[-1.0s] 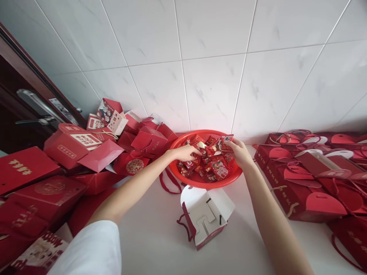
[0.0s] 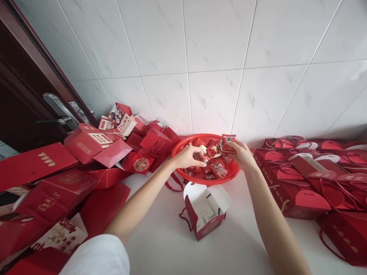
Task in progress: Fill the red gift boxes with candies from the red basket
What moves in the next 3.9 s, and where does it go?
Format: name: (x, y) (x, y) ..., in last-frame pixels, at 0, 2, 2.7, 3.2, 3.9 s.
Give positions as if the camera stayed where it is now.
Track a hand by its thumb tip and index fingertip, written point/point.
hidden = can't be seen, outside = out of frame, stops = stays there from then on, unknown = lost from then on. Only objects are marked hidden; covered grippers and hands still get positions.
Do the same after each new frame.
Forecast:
small red gift box with cord handles: (206, 213) (205, 213) (205, 214) (203, 215) (208, 222)
handful of red wrapped candies: (228, 143) (199, 196) (197, 211) (196, 220) (202, 230)
left hand: (207, 167)/(201, 162) (177, 213)/(194, 192) (176, 214)/(195, 193) (180, 214)/(197, 191) (185, 241)/(201, 205)
right hand: (225, 140)/(223, 141) (204, 195)/(199, 189) (201, 224)/(209, 225) (215, 213)/(211, 214) (225, 249)/(226, 229)

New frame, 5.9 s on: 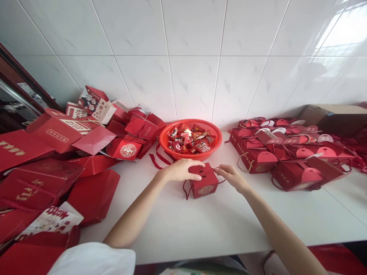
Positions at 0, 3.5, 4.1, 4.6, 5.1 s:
small red gift box with rounded flaps: (141, 129) (136, 128) (198, 157) (201, 177) (199, 178)
left hand: (201, 179)/(205, 167) (134, 129)/(133, 123) (175, 158)/(174, 163) (186, 177)/(191, 183) (195, 181)/(191, 185)

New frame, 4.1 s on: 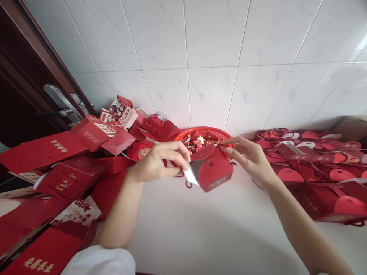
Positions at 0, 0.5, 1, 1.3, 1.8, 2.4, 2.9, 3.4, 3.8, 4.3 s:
small red gift box with rounded flaps: (210, 168) (212, 189) (209, 189) (210, 189) (209, 188) (213, 192) (210, 190) stops
left hand: (188, 167)/(186, 173) (196, 186)/(201, 194) (206, 192)/(201, 195) (204, 191)/(205, 192) (203, 197)/(209, 167) (204, 202)/(206, 173) (201, 196)/(201, 171) (200, 184)/(201, 170) (195, 199)/(198, 171) (200, 194)/(196, 172)
right hand: (226, 149)/(225, 147) (219, 186)/(216, 186) (224, 195)/(226, 202) (219, 208)/(226, 210) (216, 203)/(210, 186) (219, 207)/(226, 176) (215, 200)/(219, 169) (218, 191)/(218, 163) (217, 201)/(218, 167) (218, 192)/(226, 162)

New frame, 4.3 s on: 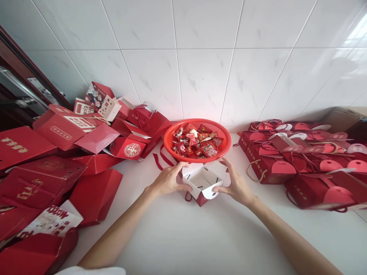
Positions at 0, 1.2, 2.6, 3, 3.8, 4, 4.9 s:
handful of red wrapped candies: hidden hidden hidden hidden (215, 132) (207, 132) (210, 133)
left hand: (193, 191)/(189, 168) (204, 162)/(208, 141) (199, 138)/(201, 139) (201, 139)/(205, 142) (206, 135)/(200, 138) (207, 128)/(203, 132) (208, 119)/(206, 129)
right hand: (212, 189)/(220, 156) (209, 127)/(211, 127) (218, 127)/(219, 125) (217, 127)/(218, 125) (216, 127)/(217, 125) (205, 132)/(208, 131) (200, 137)/(207, 141)

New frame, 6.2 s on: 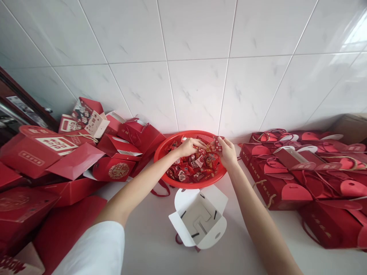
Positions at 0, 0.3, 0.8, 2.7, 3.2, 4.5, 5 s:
left hand: (195, 151)/(206, 151) (203, 155)/(212, 159) (189, 168)/(191, 164) unknown
right hand: (216, 136)/(216, 142) (220, 137)/(223, 140) (218, 139)/(223, 141) (217, 139)/(223, 142) (219, 139)/(222, 141) stops

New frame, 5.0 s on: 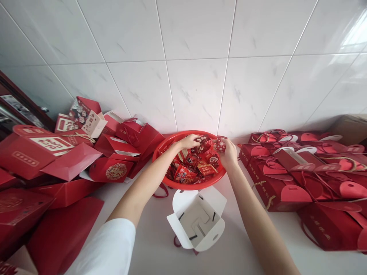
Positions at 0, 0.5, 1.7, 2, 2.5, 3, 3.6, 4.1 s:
left hand: (198, 146)/(201, 147) (195, 141)/(210, 138) (208, 162)/(212, 160) (202, 174)/(211, 171) (198, 142)/(196, 140) (197, 186)/(211, 174) (196, 176)/(204, 168) (199, 155)/(205, 151)

